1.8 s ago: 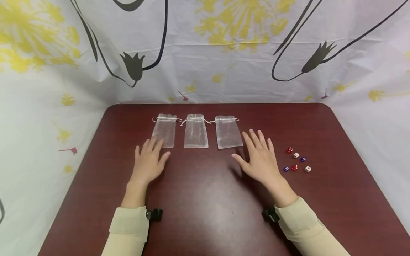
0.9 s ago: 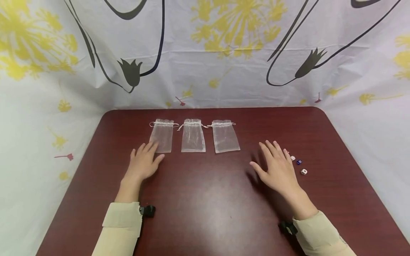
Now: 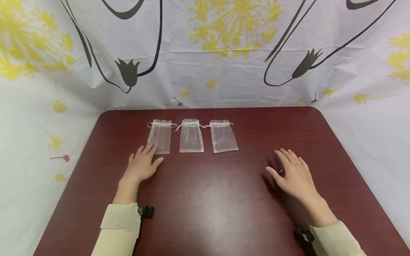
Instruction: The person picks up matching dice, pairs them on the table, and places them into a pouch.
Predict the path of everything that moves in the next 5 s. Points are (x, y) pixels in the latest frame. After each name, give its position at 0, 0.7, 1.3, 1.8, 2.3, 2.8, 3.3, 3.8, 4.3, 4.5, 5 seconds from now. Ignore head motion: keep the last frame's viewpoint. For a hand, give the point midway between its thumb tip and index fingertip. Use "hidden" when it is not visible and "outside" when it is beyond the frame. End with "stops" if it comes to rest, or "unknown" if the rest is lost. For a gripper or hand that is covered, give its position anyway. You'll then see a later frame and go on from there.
blue die: (281, 171) (281, 171) (281, 171) (282, 175) (280, 171) (260, 165) (231, 164) (217, 165) (206, 174) (204, 181) (204, 184)
right hand: (275, 159) (288, 172) (287, 178) (285, 177) (283, 173) (264, 167) (236, 164) (221, 166) (210, 175) (207, 181) (207, 185)

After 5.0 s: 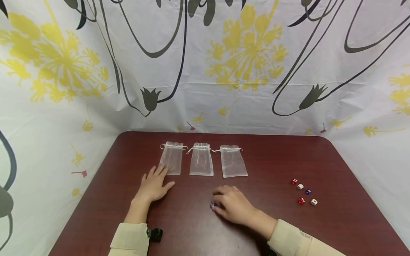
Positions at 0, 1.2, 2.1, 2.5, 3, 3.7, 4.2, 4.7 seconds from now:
blue die: (308, 191) (308, 191) hidden hidden hidden (309, 189) (302, 181) (289, 179)
right hand: (216, 206) (242, 187) (289, 180) (311, 184) (311, 190) (312, 191) (305, 182) (292, 183)

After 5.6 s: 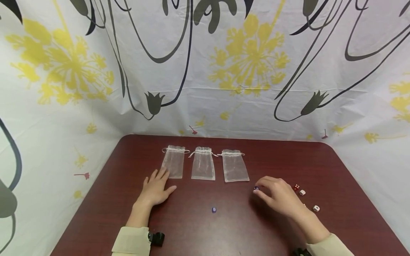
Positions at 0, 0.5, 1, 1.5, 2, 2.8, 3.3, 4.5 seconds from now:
blue die: (256, 188) (241, 191) (231, 200) (228, 204) (229, 205) (231, 207) stops
sheer white drawstring pouch: (174, 162) (174, 162) (174, 162) (174, 162) (174, 162) (174, 162) (174, 164) (194, 156)
right hand: (258, 189) (244, 192) (234, 201) (232, 207) (232, 204) (233, 190) (233, 179) (236, 168)

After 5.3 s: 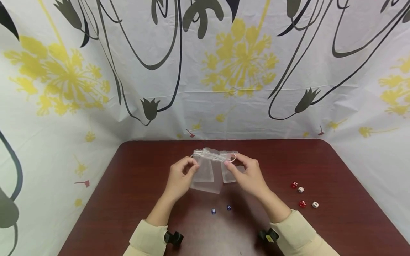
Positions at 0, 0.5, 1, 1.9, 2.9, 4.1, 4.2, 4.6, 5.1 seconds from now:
blue die: (213, 211) (213, 211) (213, 211) (213, 211) (213, 211) (215, 201) (215, 197) (212, 171) (206, 166)
sheer white drawstring pouch: (209, 171) (209, 174) (215, 181) (209, 182) (200, 168) (199, 170) (200, 171) (203, 175) (202, 175)
left hand: (203, 166) (200, 162) (209, 168) (207, 167) (194, 161) (193, 164) (194, 165) (199, 168) (203, 172)
right hand: (229, 163) (227, 164) (224, 166) (221, 169) (215, 200) (216, 202) (215, 198) (213, 172) (205, 168)

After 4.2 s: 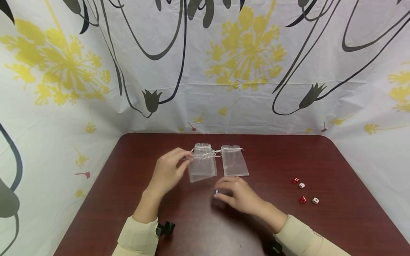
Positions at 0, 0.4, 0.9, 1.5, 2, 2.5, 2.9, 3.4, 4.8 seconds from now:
blue die: (217, 192) (216, 166) (208, 162) (202, 184) (201, 182) (206, 185) stops
sheer white drawstring pouch: (202, 166) (206, 171) (205, 171) (206, 174) (205, 171) (207, 173) (208, 174) (209, 177) (210, 177)
left hand: (197, 159) (202, 163) (206, 167) (204, 166) (201, 166) (201, 167) (202, 169) (204, 170) (207, 172)
right hand: (217, 194) (216, 168) (208, 163) (216, 164) (229, 182) (230, 201) (233, 201) (233, 197) (220, 165)

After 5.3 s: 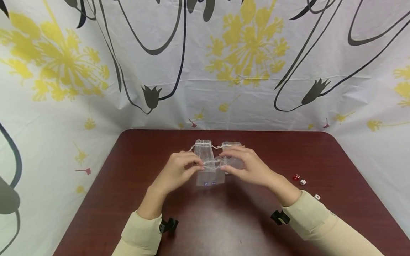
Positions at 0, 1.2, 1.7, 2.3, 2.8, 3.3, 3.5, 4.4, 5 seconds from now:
blue die: (206, 184) (209, 176) (204, 172) (176, 170) (162, 170) (155, 170) (155, 170) (155, 166) hidden
blue die: (211, 183) (217, 176) (212, 170) (181, 168) (167, 169) (160, 171) (161, 171) (159, 166) hidden
sheer white drawstring pouch: (211, 173) (214, 166) (209, 160) (173, 157) (162, 159) (159, 159) (159, 157) (163, 150) (163, 150)
left hand: (207, 167) (192, 149) (181, 144) (153, 144) (139, 140) (134, 141) (135, 139) (161, 147) (186, 151)
right hand: (224, 163) (240, 155) (236, 152) (203, 148) (184, 151) (178, 151) (179, 146) (199, 141) (233, 149)

